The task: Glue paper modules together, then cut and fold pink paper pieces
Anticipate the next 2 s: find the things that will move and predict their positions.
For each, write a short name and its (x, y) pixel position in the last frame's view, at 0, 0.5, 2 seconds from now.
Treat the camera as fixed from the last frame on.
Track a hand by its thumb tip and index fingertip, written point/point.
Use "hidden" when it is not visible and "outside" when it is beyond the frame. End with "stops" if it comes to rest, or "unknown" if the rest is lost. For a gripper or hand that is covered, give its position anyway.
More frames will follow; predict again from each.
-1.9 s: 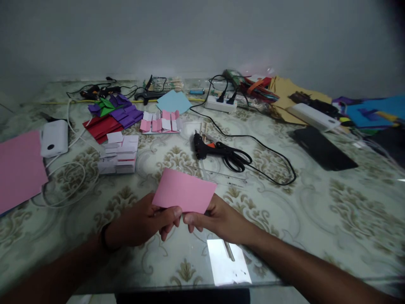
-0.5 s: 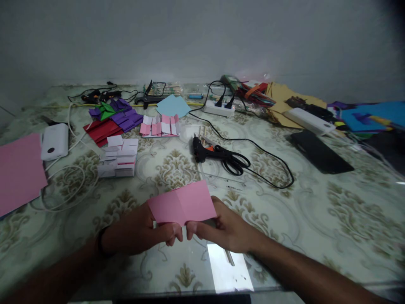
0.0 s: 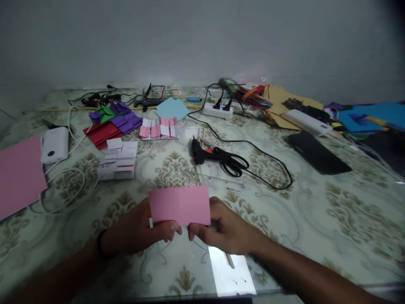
left hand: (174, 225)/(176, 234) (178, 232)/(176, 237) unknown
right hand: (189, 232)/(192, 244) (190, 233)/(193, 244) (186, 233)/(189, 231)

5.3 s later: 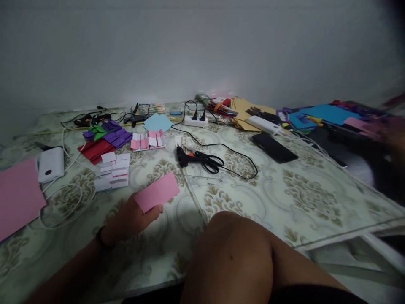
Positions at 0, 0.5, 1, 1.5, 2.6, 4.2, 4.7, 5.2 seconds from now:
small folded pink paper: (157, 193) (154, 191) (150, 190) (162, 191) (168, 197) (166, 200) (165, 202) (155, 193)

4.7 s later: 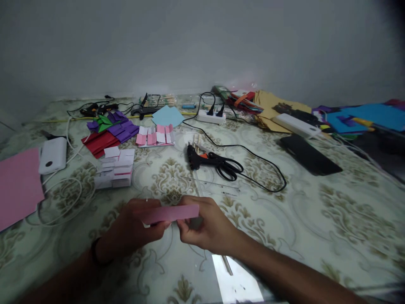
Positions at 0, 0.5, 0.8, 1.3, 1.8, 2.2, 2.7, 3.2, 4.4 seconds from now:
small folded pink paper: (170, 213) (159, 200) (152, 189) (170, 206) (172, 208) (172, 208) (173, 207) (177, 204) (172, 200)
left hand: (161, 218)/(158, 226) (158, 212)/(154, 214) (154, 205)/(151, 207) (164, 216)/(161, 220) (163, 220)/(164, 220) (161, 220)/(165, 213) (160, 220)/(160, 221) (158, 216)/(155, 220) (164, 214)/(160, 216)
right hand: (179, 223)/(183, 225) (187, 211)/(190, 214) (196, 201)/(196, 200) (174, 219)/(178, 223) (175, 224)/(177, 225) (175, 226)/(178, 226) (175, 226)/(177, 224) (176, 223)/(182, 221) (177, 218)/(185, 221)

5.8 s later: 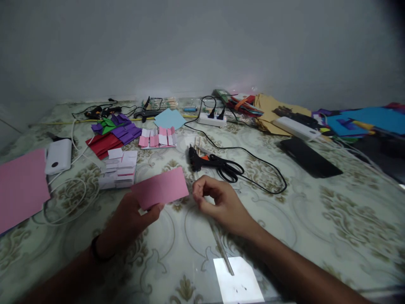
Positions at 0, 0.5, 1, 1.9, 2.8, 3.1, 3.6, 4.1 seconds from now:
small folded pink paper: (161, 188) (172, 198) (172, 197) (176, 207) (171, 211) (177, 206) (169, 203) (170, 205)
left hand: (160, 203)/(153, 212) (165, 209)/(154, 217) (166, 205)/(160, 213) (166, 203)/(160, 210) (162, 194)/(164, 200) (166, 200)/(166, 197) (158, 191)/(155, 202) (160, 193)/(160, 200)
right hand: (194, 200)/(197, 200) (187, 197)/(182, 186) (184, 200)/(180, 190) (187, 196)/(177, 197) (174, 222)/(172, 205) (176, 209)/(179, 210) (179, 207)/(179, 209) (176, 214)/(177, 207)

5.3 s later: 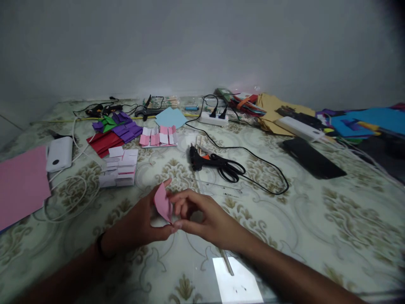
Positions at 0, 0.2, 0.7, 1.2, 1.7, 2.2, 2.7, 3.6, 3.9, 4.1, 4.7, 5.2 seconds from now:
small folded pink paper: (163, 204) (164, 206) (164, 207) (162, 209) (161, 208) (162, 206) (171, 202) (174, 205) (172, 203) (172, 206) (173, 218) (174, 219)
left hand: (174, 227)/(171, 180) (175, 227)/(174, 182) (176, 228)/(174, 183) (172, 225)/(171, 183) (173, 223)/(170, 180) (163, 216)/(163, 176) (160, 200)/(169, 191) (156, 203)/(165, 198) (140, 184)/(160, 192) (161, 196)/(165, 197) (168, 211)/(170, 214) (167, 213)/(168, 218)
right hand: (170, 227)/(169, 205) (168, 231)/(171, 207) (168, 229)/(170, 208) (173, 217)/(171, 208) (177, 220)/(171, 214) (187, 203)/(185, 206) (184, 199)/(188, 195) (195, 193)/(185, 197) (202, 189)/(183, 196) (189, 188)/(185, 195) (183, 217)/(180, 219) (187, 221)/(186, 220)

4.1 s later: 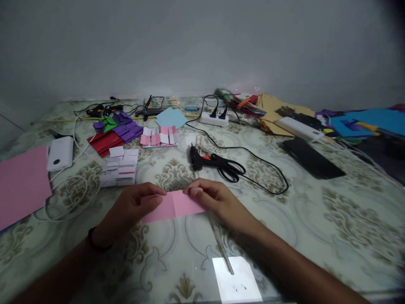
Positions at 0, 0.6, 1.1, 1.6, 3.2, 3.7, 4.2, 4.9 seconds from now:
small folded pink paper: (173, 205) (174, 217) (175, 218) (173, 209) (166, 211) (169, 221) (165, 230) (178, 174)
left hand: (162, 195)/(166, 196) (169, 210)/(171, 213) (168, 212)/(169, 218) (162, 203)/(161, 209) (170, 223)/(171, 193) (168, 210)/(173, 199) unknown
right hand: (190, 188)/(186, 195) (183, 216)/(181, 218) (188, 220)/(186, 219) (189, 203)/(186, 197) (180, 201)/(185, 214) (184, 211)/(173, 184) (183, 227)/(172, 231) (191, 192)/(183, 187)

